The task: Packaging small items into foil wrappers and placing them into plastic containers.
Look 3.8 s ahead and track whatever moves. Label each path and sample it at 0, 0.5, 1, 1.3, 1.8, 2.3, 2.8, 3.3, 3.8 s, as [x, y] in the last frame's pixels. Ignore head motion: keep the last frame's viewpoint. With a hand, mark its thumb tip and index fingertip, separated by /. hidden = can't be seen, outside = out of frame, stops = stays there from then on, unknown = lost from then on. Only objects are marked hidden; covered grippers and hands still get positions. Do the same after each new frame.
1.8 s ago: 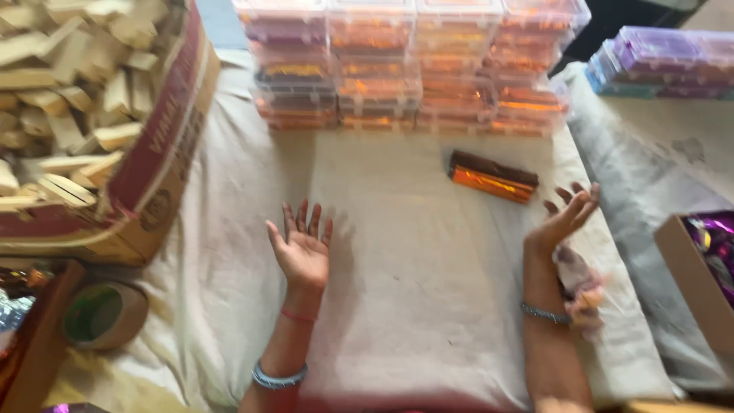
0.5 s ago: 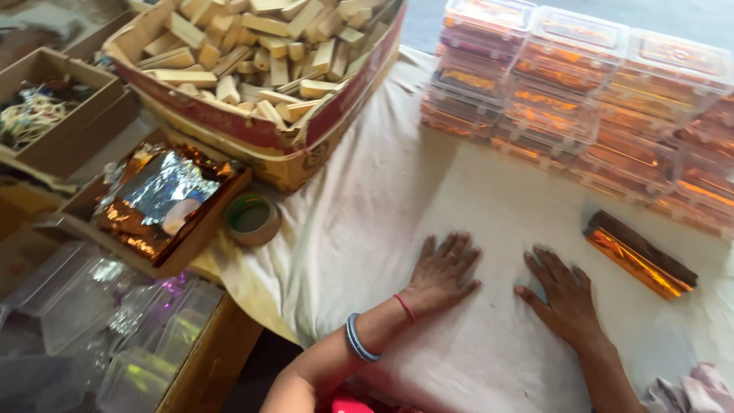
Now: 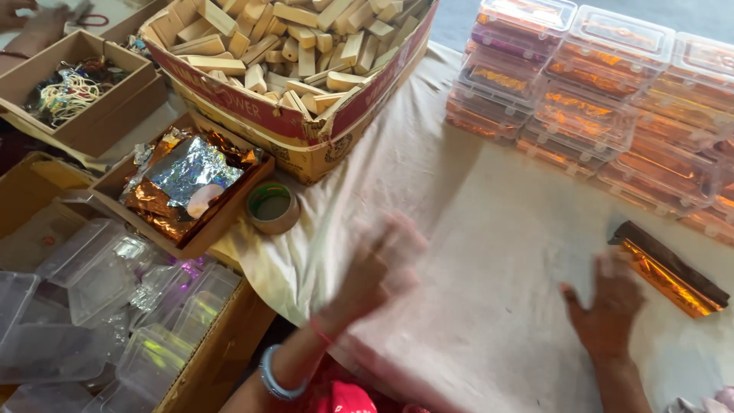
round pale pink pads: [204, 200] [204, 200] [204, 200] [204, 208] [206, 202] [216, 179] stops
left hand: [408, 284]/[419, 251] [136, 215]/[71, 201] [159, 211]/[122, 191] [199, 215]/[204, 209] [213, 190]/[186, 181] [185, 158]/[151, 145] [419, 247]/[416, 200] [286, 252]/[282, 224] [133, 314]/[106, 318]
right hand: [558, 291]/[593, 260] [578, 284]/[608, 265] [579, 293]/[593, 284] [581, 291]/[596, 283] [584, 295]/[600, 287] [587, 296]/[602, 285] [572, 313]/[587, 290] [590, 335]/[602, 312] [577, 325]/[588, 302]

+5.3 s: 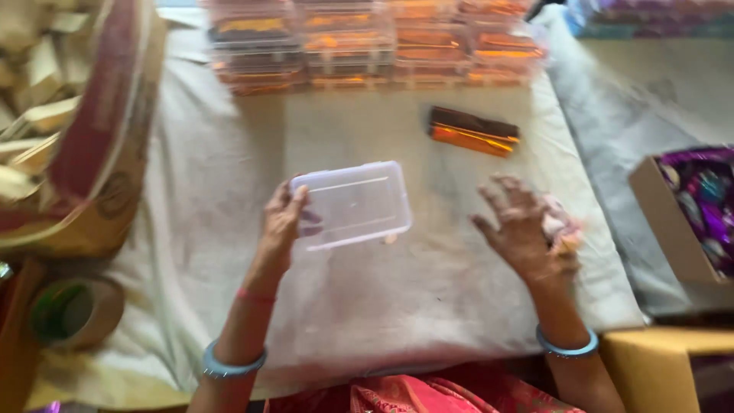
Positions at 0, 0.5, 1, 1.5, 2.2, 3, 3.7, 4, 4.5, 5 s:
clear plastic hinged box: [350, 206] [410, 186] [395, 191] [399, 193] [409, 191] [402, 195] [419, 191] [400, 197] [413, 197] [410, 199]
pale pink wiping cloth: [561, 229] [545, 236] [413, 162] [409, 150] [382, 159] [393, 154] [363, 188] [421, 169] [507, 210] [525, 213]
left hand: [302, 190]/[303, 177] [391, 214]/[361, 158] [391, 233]/[360, 160] [391, 231]/[355, 162] [389, 237]/[356, 167] [388, 235]/[355, 165] [386, 234]/[363, 171] [387, 237]/[355, 164] [391, 243]/[359, 165] [390, 243]/[359, 166]
right hand: [472, 219]/[484, 190] [527, 243]/[538, 220] [405, 179]/[406, 150] [403, 164]/[402, 141] [377, 167]/[381, 146] [385, 162]/[388, 143] [361, 192]/[360, 168] [415, 170]/[421, 147] [495, 220]/[511, 199] [444, 231]/[443, 196]

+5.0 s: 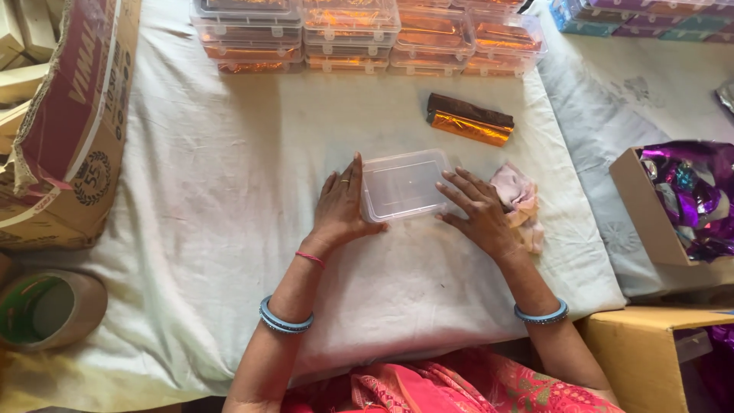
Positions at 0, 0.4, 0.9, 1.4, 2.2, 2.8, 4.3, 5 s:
clear plastic hinged box: [406, 186] [413, 185] [405, 185] [403, 168] [391, 168] [380, 170] [376, 168] [385, 168]
pale pink wiping cloth: [518, 202] [518, 202] [518, 202] [504, 203] [376, 141] [409, 114] [402, 152] [402, 160]
left hand: [385, 231]/[352, 152] [384, 232]/[354, 152] [376, 169]/[369, 152] [355, 145]/[366, 137] [340, 149]/[360, 141] [332, 148]/[354, 130] [331, 146]/[354, 128] [350, 158]/[367, 147]
right hand: [439, 218]/[439, 183] [449, 200]/[448, 171] [445, 138]/[451, 119] [490, 234]/[501, 195] [376, 151]/[380, 122] [397, 139]/[388, 116] [389, 175]/[394, 136] [401, 173]/[390, 156]

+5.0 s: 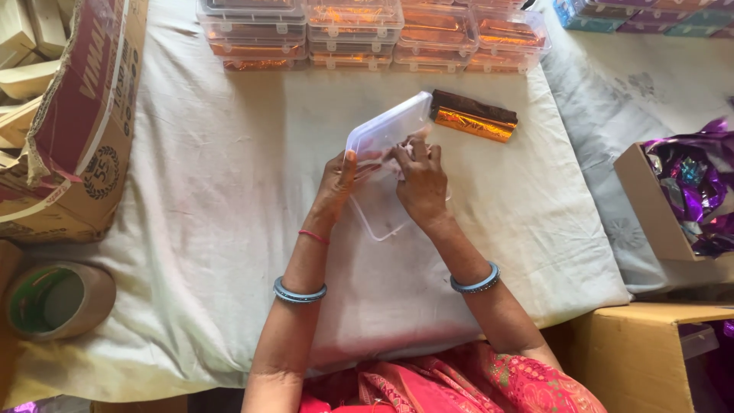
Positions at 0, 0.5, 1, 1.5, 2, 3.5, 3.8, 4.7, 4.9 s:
clear plastic hinged box: [388, 164] [361, 138] [385, 139] [384, 135] [365, 123] [341, 110] [347, 115] [359, 124] [372, 127]
pale pink wiping cloth: [404, 155] [358, 191] [398, 163] [387, 137] [357, 192] [375, 130] [371, 129] [345, 201] [364, 186]
left hand: [353, 153]/[370, 143] [332, 141]/[338, 129] [366, 157]/[367, 140] [357, 147]/[364, 137] [345, 142]/[355, 139] [317, 136]/[332, 125] [327, 137]/[337, 128] [333, 144]/[345, 134] [349, 146]/[358, 137]
right hand: [404, 169]/[392, 152] [368, 200]/[352, 183] [390, 178]/[390, 148] [386, 158]/[378, 133] [364, 186]/[354, 169] [363, 161]/[366, 123] [358, 153]/[364, 120] [351, 202]/[331, 191] [372, 188]/[362, 176]

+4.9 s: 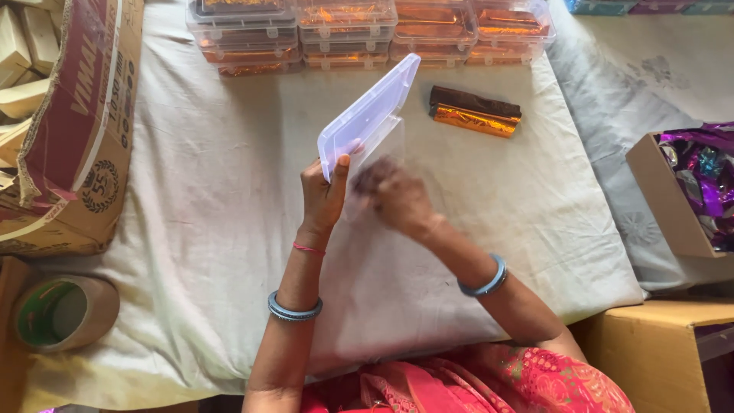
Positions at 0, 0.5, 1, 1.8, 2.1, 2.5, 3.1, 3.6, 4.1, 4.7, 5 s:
clear plastic hinged box: [369, 132] [380, 132] [302, 127] [292, 140] [311, 135] [323, 133] [343, 135] [384, 144] [382, 159] stops
pale pink wiping cloth: [365, 190] [384, 184] [406, 176] [363, 193] [359, 188] [356, 198] [412, 154] [463, 133] [422, 155] [376, 194] [381, 185]
left hand: [346, 153]/[355, 142] [355, 158]/[361, 160] [274, 146]/[297, 133] [256, 164]/[280, 145] [297, 163]/[319, 145] [309, 157]/[325, 140] [319, 156]/[333, 143] [353, 159]/[367, 150] [355, 163]/[369, 156] [363, 170]/[369, 153] [364, 170]/[371, 157]
right hand: [373, 192]/[363, 179] [382, 188]/[370, 179] [404, 186]/[402, 170] [360, 211]/[357, 184] [366, 219]/[351, 186] [367, 220]/[347, 202] [403, 171]/[409, 150] [476, 143]/[474, 125] [451, 144]/[438, 140] [422, 174]/[403, 162] [424, 164]/[398, 156]

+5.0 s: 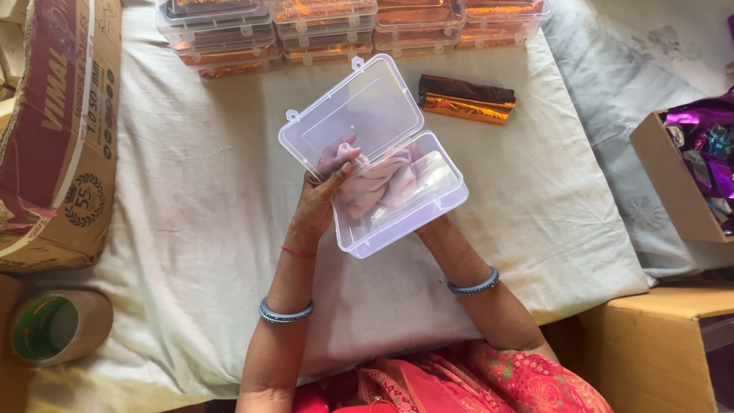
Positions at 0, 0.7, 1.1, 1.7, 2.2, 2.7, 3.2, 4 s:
clear plastic hinged box: [374, 157] [364, 157] [348, 144] [337, 135] [341, 132] [353, 135] [351, 150] [376, 174]
pale pink wiping cloth: [373, 181] [397, 160] [427, 142] [415, 136] [363, 179] [401, 147] [458, 126] [388, 147]
left hand: [350, 168]/[358, 154] [341, 165]/[346, 150] [322, 154]/[328, 142] [321, 153]/[325, 143] [329, 157]/[335, 151] [339, 165]/[345, 155] [324, 160]/[323, 143] [364, 190]/[340, 133]
right hand: [415, 157]/[389, 151] [441, 134]/[408, 129] [435, 143]/[419, 132] [406, 158]/[413, 132] [355, 206]/[355, 180] [388, 174]/[390, 156] [465, 141]/[477, 125] [396, 144]/[394, 127]

